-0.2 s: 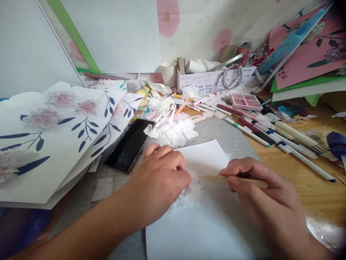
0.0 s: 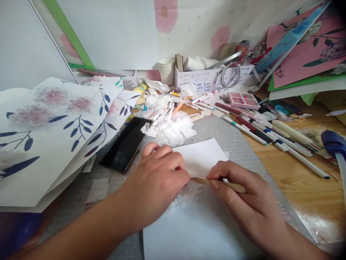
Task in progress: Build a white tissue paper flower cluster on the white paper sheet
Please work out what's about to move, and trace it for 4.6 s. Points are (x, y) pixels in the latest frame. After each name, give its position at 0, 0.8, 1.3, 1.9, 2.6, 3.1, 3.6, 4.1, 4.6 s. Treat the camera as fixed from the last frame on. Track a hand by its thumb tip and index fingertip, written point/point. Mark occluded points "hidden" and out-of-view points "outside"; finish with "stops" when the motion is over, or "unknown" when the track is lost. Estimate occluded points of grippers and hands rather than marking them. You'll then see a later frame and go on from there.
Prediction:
pointed wooden craft stick: (218, 184) (208, 179) (214, 175) (206, 177) (208, 179) (209, 175) stops
left hand: (183, 174)/(178, 187) (181, 172)/(181, 178) (175, 153)/(178, 155) (176, 181)/(178, 188) (183, 172)/(184, 176) (167, 137)/(169, 133) (167, 142)/(174, 142) (166, 139)/(169, 142) (178, 174)/(178, 183)
right hand: (217, 180)/(215, 189) (206, 176)/(205, 185) (208, 173)/(208, 180) (202, 177)/(203, 183) (206, 177)/(207, 184) (206, 174)/(207, 180) stops

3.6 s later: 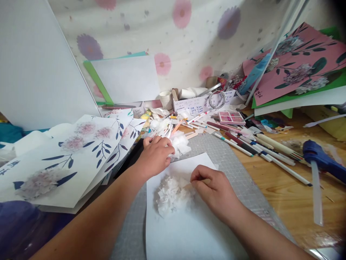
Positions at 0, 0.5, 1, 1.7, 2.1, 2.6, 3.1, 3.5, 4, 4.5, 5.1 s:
pointed wooden craft stick: (197, 183) (200, 182) (198, 183) (193, 191) (202, 183) (196, 184) (195, 182) (195, 182) (199, 182) (189, 193) (189, 188)
left hand: (167, 158)/(173, 158) (166, 155)/(168, 158) (174, 184)/(173, 192) (174, 188)/(173, 191) (173, 185)/(174, 190) (160, 167)/(165, 168) (169, 153)/(168, 151) (161, 170)/(164, 174) (170, 192)/(177, 203) (163, 189)/(170, 193) (169, 203)/(171, 209)
right hand: (196, 184)/(196, 188) (196, 183)/(195, 188) (196, 182)/(196, 187) (192, 189)/(189, 196) (196, 181)/(197, 188) (193, 183)/(193, 187) (195, 183)/(193, 185) (194, 182)/(193, 185) (197, 183)/(197, 185) (190, 192)/(186, 198) (190, 185)/(190, 192)

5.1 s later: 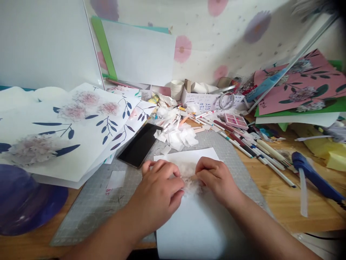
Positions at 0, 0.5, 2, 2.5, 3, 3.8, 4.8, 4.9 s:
pointed wooden craft stick: (198, 177) (210, 173) (213, 170) stops
blue hot glue gun: (310, 172) (310, 172) (310, 172) (307, 169) (279, 174) (214, 187) (218, 186) (220, 186)
left hand: (179, 188)/(180, 194) (182, 194)/(189, 183) (180, 174)/(182, 179) (182, 179)/(180, 176) (184, 184)/(182, 177) (186, 187)/(183, 179) stops
right hand: (200, 174)/(201, 180) (212, 172)/(212, 173) unknown

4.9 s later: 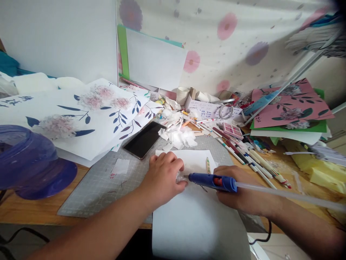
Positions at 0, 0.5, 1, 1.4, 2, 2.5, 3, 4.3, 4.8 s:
pointed wooden craft stick: (208, 167) (208, 167) (208, 167) (208, 167) (208, 167) (208, 167) (208, 167) (217, 155) (216, 150)
blue hot glue gun: (214, 182) (210, 180) (214, 180) (216, 178) (222, 166) (323, 183) (306, 179) (296, 183) (296, 183)
left hand: (183, 182)/(181, 173) (183, 181)/(180, 173) (183, 181)/(181, 173) (183, 181)/(181, 173) (180, 181)/(180, 171) (179, 167)/(178, 160) (175, 164)/(173, 157) (177, 135)/(181, 138) (177, 150)/(177, 155)
right hand: (225, 194)/(225, 194) (224, 193)/(223, 192) (228, 193)/(229, 191) (230, 193)/(220, 192) (229, 186)/(220, 184) (311, 190)/(306, 189) (299, 181)/(304, 190) (219, 158)/(221, 160) (214, 148)/(215, 152)

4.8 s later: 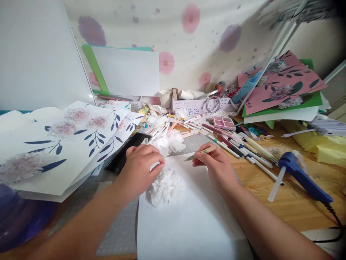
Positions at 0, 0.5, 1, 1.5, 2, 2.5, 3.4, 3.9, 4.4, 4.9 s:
pointed wooden craft stick: (200, 153) (191, 167) (182, 175) (187, 171) (182, 184) (187, 177) (195, 163) (187, 175) (180, 186) (184, 175)
left hand: (160, 162)/(161, 166) (165, 180)/(167, 190) (164, 182)/(166, 186) (164, 188)/(163, 193) (163, 190)/(167, 185) (155, 161)/(156, 157) (154, 155)/(155, 159) (162, 185)/(164, 195) (162, 190)/(163, 190) (164, 198)/(171, 198)
right hand: (196, 153)/(200, 155) (188, 166)/(191, 174) (180, 176)/(186, 184) (184, 172)/(190, 181) (180, 183)/(187, 192) (185, 175)/(193, 186) (192, 162)/(194, 168) (185, 173)/(190, 184) (179, 184)/(184, 193) (184, 174)/(187, 181)

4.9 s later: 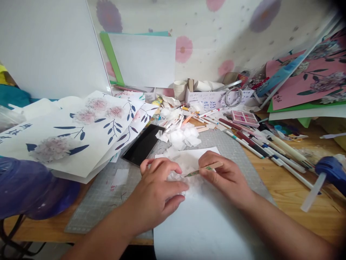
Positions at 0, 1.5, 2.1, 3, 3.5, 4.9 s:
pointed wooden craft stick: (203, 170) (206, 170) (193, 181) (203, 171) (200, 175) (209, 162)
left hand: (179, 190)/(187, 191) (175, 180)/(179, 190) (174, 187)/(179, 182) (178, 197)/(186, 192) (177, 197)/(185, 194) (163, 153)/(166, 148)
right hand: (203, 169)/(206, 177) (204, 169)/(209, 179) (193, 180)/(197, 190) (200, 170)/(199, 178) (197, 175)/(196, 180) (206, 162)/(209, 172)

